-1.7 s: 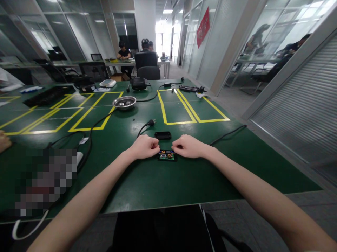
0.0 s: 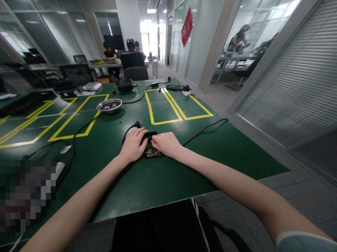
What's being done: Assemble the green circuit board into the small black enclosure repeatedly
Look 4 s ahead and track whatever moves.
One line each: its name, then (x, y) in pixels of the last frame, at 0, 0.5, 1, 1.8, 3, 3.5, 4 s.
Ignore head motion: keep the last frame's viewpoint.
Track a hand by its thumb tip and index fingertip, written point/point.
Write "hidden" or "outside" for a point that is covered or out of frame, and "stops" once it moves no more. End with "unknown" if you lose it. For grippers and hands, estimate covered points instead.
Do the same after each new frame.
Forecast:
black enclosure lid: (150, 135) (151, 142) (150, 144) (152, 149) (156, 147) (154, 153) (153, 149)
left hand: (146, 139)/(148, 133) (146, 139)/(150, 135) (143, 136)/(149, 135) (143, 135)/(146, 145) (157, 150)/(149, 152) (160, 164)/(148, 156) (156, 162)/(144, 151)
right hand: (152, 141)/(154, 142) (154, 139)/(152, 138) (153, 140)/(154, 141) (155, 146)/(155, 142) (153, 155)/(155, 152) (154, 160)/(158, 154) (153, 157)/(158, 150)

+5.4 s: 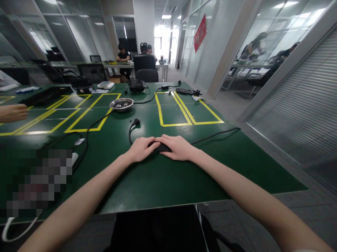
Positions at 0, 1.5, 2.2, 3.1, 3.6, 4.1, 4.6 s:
green circuit board with attached power cord: (161, 155) (161, 155) (161, 155) (213, 121) (213, 121) (210, 120) hidden
black enclosure base: (162, 150) (208, 122) (208, 125) (210, 124) (208, 123) (207, 123) hidden
black enclosure lid: (162, 147) (208, 120) (212, 117) hidden hidden hidden hidden
right hand: (160, 154)/(153, 141) (203, 123)/(209, 119) (214, 117)/(214, 118) (205, 122)/(210, 121) (205, 122)/(210, 121) (206, 122)/(215, 115) unknown

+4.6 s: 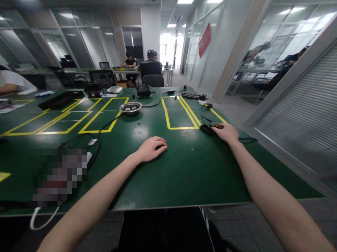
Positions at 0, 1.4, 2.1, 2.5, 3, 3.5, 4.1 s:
green circuit board with attached power cord: hidden (170, 147) (162, 150) (162, 154) stops
black enclosure lid: hidden (166, 139) (165, 141) (156, 132) (159, 138) (163, 141) (163, 141)
left hand: (166, 147)/(167, 149) (167, 161)/(165, 147) (161, 149)/(159, 145) (156, 146)/(156, 142) (157, 163)/(160, 144) (156, 150)/(156, 145) (153, 146)/(147, 155)

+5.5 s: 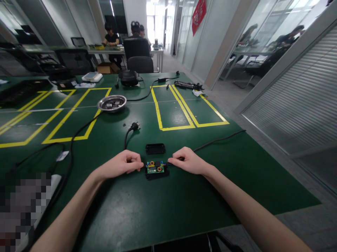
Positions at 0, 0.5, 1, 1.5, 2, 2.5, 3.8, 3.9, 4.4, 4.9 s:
green circuit board with attached power cord: (156, 167) (156, 169) (156, 171) (157, 171) (158, 171) (157, 171) (158, 160) (158, 160) (158, 160) hidden
black enclosure base: (157, 175) (157, 175) (157, 175) (157, 175) (157, 175) (157, 175) (157, 175) (157, 175) (157, 175) (158, 162)
black enclosure lid: (155, 148) (155, 148) (155, 148) (155, 148) (155, 148) (155, 148) (157, 147) (157, 149) (159, 155) (158, 157)
left hand: (147, 166)/(136, 172) (148, 169)/(141, 171) (148, 171)/(141, 173) (149, 173)/(141, 175) (149, 172)/(140, 176) (147, 171)/(139, 175) (151, 164)/(152, 141) (151, 163)/(153, 143) (151, 163)/(152, 163) (150, 164)/(145, 165)
right hand: (166, 160)/(183, 164) (166, 161)/(183, 165) (167, 164)/(183, 168) (167, 164)/(184, 168) (169, 165)/(180, 169) (171, 161)/(171, 167) (166, 149)/(159, 142) (166, 150)/(159, 144) (163, 161)/(159, 154) (163, 167)/(162, 158)

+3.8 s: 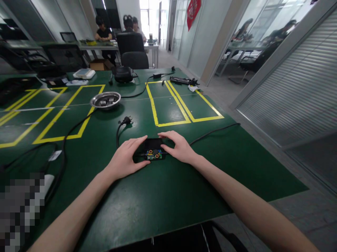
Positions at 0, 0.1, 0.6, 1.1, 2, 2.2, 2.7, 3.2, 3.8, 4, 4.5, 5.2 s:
black enclosure base: (155, 159) (155, 159) (155, 159) (154, 158) (153, 158) (154, 158) (155, 158) (155, 157) (156, 158) (155, 158) (158, 155) (200, 118)
black enclosure lid: (153, 143) (153, 145) (155, 150) (154, 153) (153, 152) (154, 152) (155, 153) (155, 153) (156, 154) (155, 154) (158, 151) (200, 115)
left hand: (148, 161)/(148, 137) (148, 160)/(149, 139) (148, 159)/(148, 159) (147, 161)/(141, 161) (145, 154)/(148, 150) (147, 155)/(149, 151) (150, 160)/(147, 155) (150, 160)/(150, 154) (152, 160)/(151, 155) (153, 161)/(149, 157) (151, 157)/(151, 147) (150, 160)/(155, 154)
right hand: (162, 144)/(156, 138) (162, 146)/(155, 140) (160, 157)/(156, 150) (159, 163)/(158, 153) (159, 154)/(158, 150) (158, 158)/(159, 152) (160, 162)/(161, 153) (158, 159)/(161, 154) (156, 163)/(155, 153) (157, 161)/(154, 153) (161, 155)/(151, 142) (198, 119)/(202, 111)

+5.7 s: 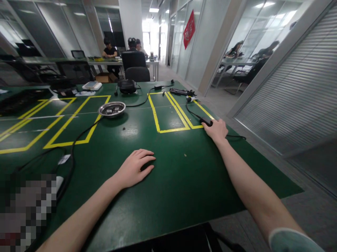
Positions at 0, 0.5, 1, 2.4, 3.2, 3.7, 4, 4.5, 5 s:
green circuit board with attached power cord: hidden (211, 121) hidden (206, 122) (203, 124) (155, 161) (157, 159) (157, 156) (156, 159)
black enclosure base: (207, 125) (208, 124) (208, 124) (205, 126) (198, 127) (150, 168) (153, 165) (156, 170) (156, 171)
black enclosure lid: (206, 122) (204, 120) (206, 121) (212, 120) (197, 123) (149, 154) (149, 154) (149, 152) (150, 149)
left hand: (152, 165)/(156, 161) (152, 165)/(157, 161) (152, 165)/(156, 160) (151, 165)/(155, 161) (154, 166)/(157, 162) (157, 170)/(152, 162) (153, 166)/(155, 157) (151, 171)/(155, 153) (151, 167)/(153, 155)
right hand: (202, 123)/(208, 122) (205, 123)/(208, 120) (204, 123)/(209, 119) (209, 119)/(216, 115) (197, 127)/(199, 122) (154, 166)/(149, 160) (157, 164)/(150, 155) (158, 162)/(153, 155) (158, 162)/(151, 157)

